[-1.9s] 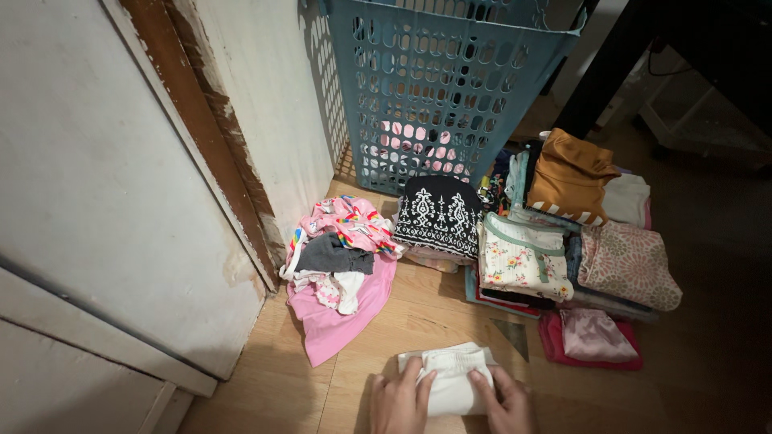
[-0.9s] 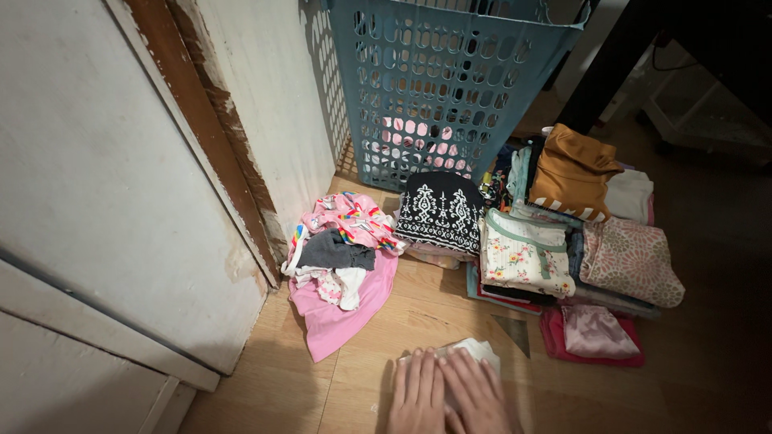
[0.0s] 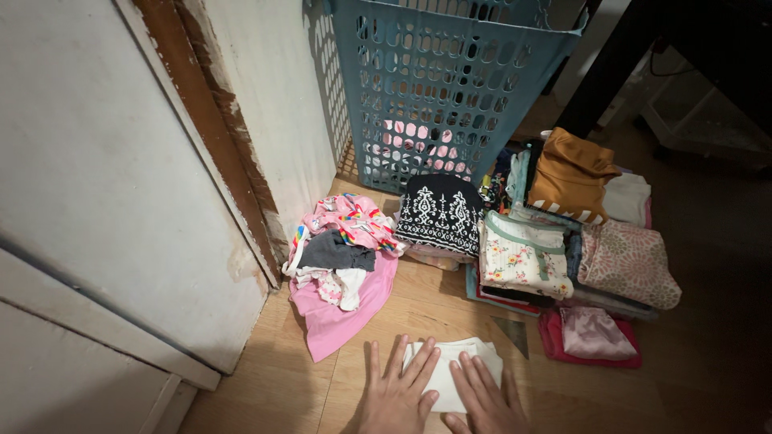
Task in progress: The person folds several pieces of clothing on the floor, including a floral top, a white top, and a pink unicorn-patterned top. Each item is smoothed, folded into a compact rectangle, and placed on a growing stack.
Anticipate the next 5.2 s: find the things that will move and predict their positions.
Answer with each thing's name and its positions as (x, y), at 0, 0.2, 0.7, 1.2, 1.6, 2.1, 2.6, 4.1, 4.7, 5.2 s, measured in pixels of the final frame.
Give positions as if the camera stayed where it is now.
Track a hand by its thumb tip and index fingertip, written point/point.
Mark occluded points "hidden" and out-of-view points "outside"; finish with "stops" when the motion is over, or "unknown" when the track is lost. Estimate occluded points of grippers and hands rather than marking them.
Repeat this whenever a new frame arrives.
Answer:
white folded garment: (451, 375) (452, 374) (437, 367) (493, 315) (594, 275) (648, 262) (643, 263) (634, 264) stops
pink unicorn and rainbow garment: (349, 222) (349, 222) (349, 222) (349, 222) (349, 222) (349, 222) (349, 222) (350, 228) (338, 177) (407, 325)
left hand: (436, 397)/(434, 349) (437, 397)/(435, 348) (422, 378)/(396, 360) (470, 290)/(453, 284) (577, 242)/(554, 240) (636, 233)/(605, 228) (634, 240)/(606, 223) (366, 244)/(363, 229) (370, 161)/(365, 134) (410, 381)/(408, 339)
right hand: (448, 416)/(458, 364) (457, 417)/(468, 367) (454, 375)/(473, 350) (517, 311)/(522, 297) (611, 260)/(618, 263) (659, 247)/(664, 253) (653, 248)/(664, 261) (496, 276)/(496, 266) (457, 270)/(432, 265) (481, 357)/(471, 338)

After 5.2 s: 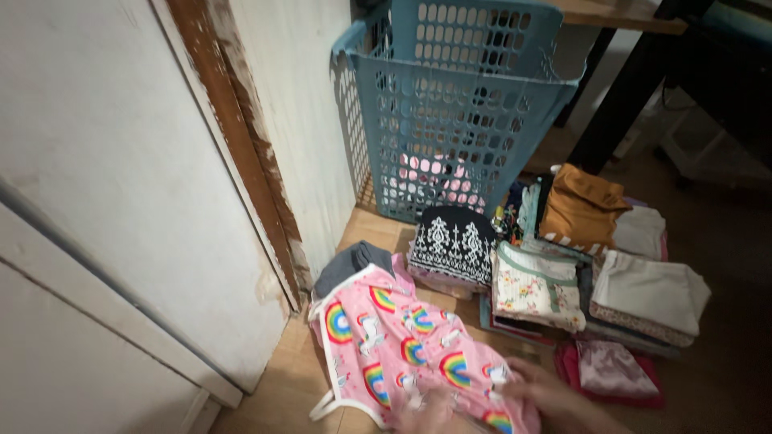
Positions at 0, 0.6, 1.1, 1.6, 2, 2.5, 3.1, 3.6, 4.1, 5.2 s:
pink unicorn and rainbow garment: (422, 352) (428, 377) (428, 376) (458, 410) (465, 372) (475, 349) (453, 426) (456, 412) (461, 417) (505, 316)
left hand: (425, 406)/(422, 364) (367, 363)/(342, 352) (353, 358)/(324, 332) (379, 372)/(381, 348) (359, 344)/(363, 335) (316, 346)/(327, 326) (375, 428)/(373, 411) (397, 348)/(378, 344) (404, 328)/(403, 324) (397, 255)/(395, 250)
right hand: (496, 386)/(487, 366) outside/(501, 418) (455, 372)/(448, 320) (502, 406)/(496, 373) (568, 395)/(562, 368) (675, 390)/(675, 387) (517, 406)/(517, 382) (545, 375)/(555, 367) (540, 356)/(543, 361) (711, 267)/(696, 276)

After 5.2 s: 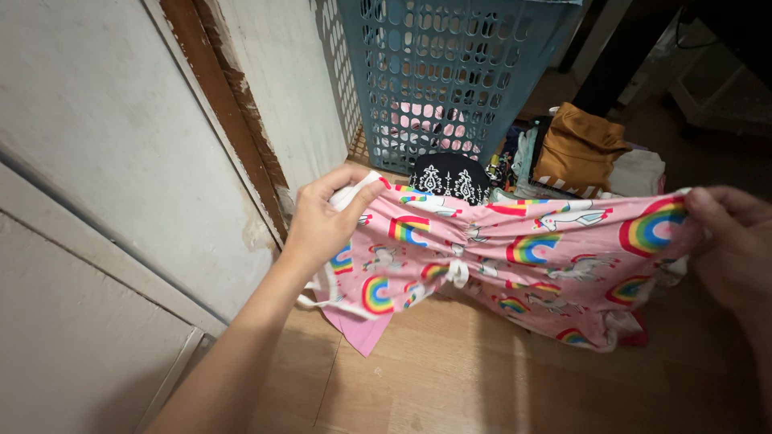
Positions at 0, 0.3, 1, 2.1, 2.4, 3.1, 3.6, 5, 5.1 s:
pink unicorn and rainbow garment: (489, 253) (487, 262) (431, 357) (434, 344) (435, 345) (438, 343) (427, 340) (419, 354) (420, 352)
left hand: (377, 188)/(375, 184) (375, 188)/(375, 188) (335, 417)/(342, 404) (346, 297)/(342, 288) (360, 290)/(358, 277) (370, 285)/(375, 269) (347, 288)/(360, 265) (359, 294)/(349, 283) (351, 289)/(340, 287)
right hand: (698, 201)/(682, 211) (674, 201)/(667, 204) outside/(569, 432) (562, 282)/(556, 282) (547, 273)/(534, 278) (560, 298)/(555, 285) (532, 290)/(535, 269) (491, 340)/(487, 302) (498, 332)/(495, 299)

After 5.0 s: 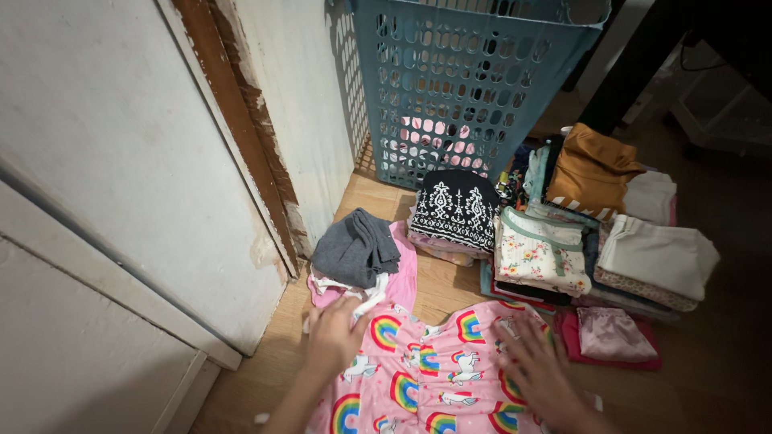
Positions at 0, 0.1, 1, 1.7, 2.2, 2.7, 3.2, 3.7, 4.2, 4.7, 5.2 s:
left hand: (370, 313)/(360, 301) (362, 308)/(350, 305) (364, 292)/(355, 290) (364, 300)/(357, 294) (356, 297)/(353, 291) (351, 290)/(335, 299) (347, 302)/(329, 302) (325, 288)/(307, 295) (374, 315)/(366, 300) (446, 412)/(416, 331) (434, 390)/(407, 326)
right hand: (505, 364)/(501, 323) (511, 354)/(508, 320) (497, 340)/(483, 303) (491, 319)/(478, 295) (494, 311)/(497, 301) (475, 353)/(477, 317) (482, 345)/(479, 309) (502, 347)/(499, 314) (486, 358)/(489, 316) (498, 376)/(494, 335) (500, 390)/(509, 347)

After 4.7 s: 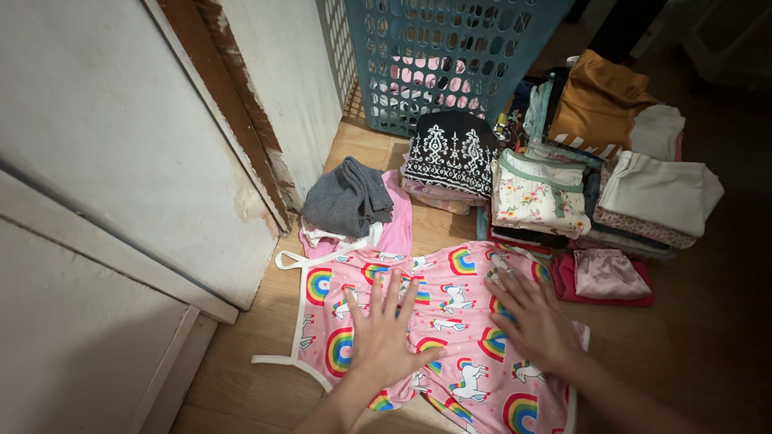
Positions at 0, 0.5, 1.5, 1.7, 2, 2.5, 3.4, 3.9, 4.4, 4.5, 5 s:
left hand: (444, 353)/(413, 279) (431, 333)/(403, 274) (401, 338)/(369, 278) (403, 336)/(369, 274) (438, 346)/(401, 280) (437, 357)/(401, 283) (427, 335)/(397, 279) (405, 331)/(377, 276) (431, 334)/(397, 275) (452, 333)/(426, 279) (439, 335)/(421, 287)
right hand: (494, 318)/(491, 280) (496, 330)/(506, 289) (498, 360)/(510, 314) (500, 359)/(510, 312) (480, 354)/(489, 307) (484, 359)/(490, 310) (483, 343)/(488, 299) (506, 345)/(511, 301) (480, 331)/(487, 286) (455, 330)/(460, 283) (473, 332)/(477, 289)

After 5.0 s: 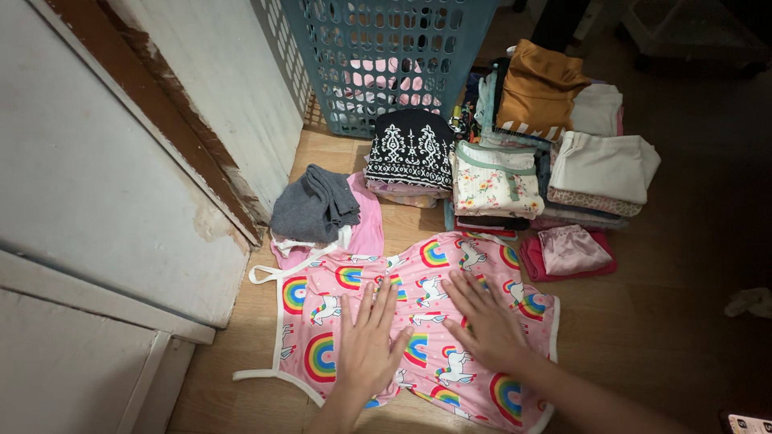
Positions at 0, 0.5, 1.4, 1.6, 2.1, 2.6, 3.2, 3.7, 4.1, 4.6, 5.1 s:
left hand: (412, 329)/(391, 284) (376, 324)/(349, 281) (415, 325)/(392, 280) (396, 320)/(373, 278) (389, 319)/(361, 278) (423, 338)/(400, 289) (372, 337)/(354, 288) (358, 422)/(358, 385) (359, 403)/(351, 388) (354, 378)/(354, 372) (378, 391)/(367, 356)
right hand: (445, 321)/(445, 279) (470, 317)/(475, 272) (452, 320)/(452, 280) (464, 318)/(464, 277) (471, 315)/(477, 275) (441, 330)/(440, 285) (481, 324)/(482, 280) (451, 422)/(438, 369) (459, 400)/(461, 384) (503, 388)/(496, 374) (468, 396)/(477, 375)

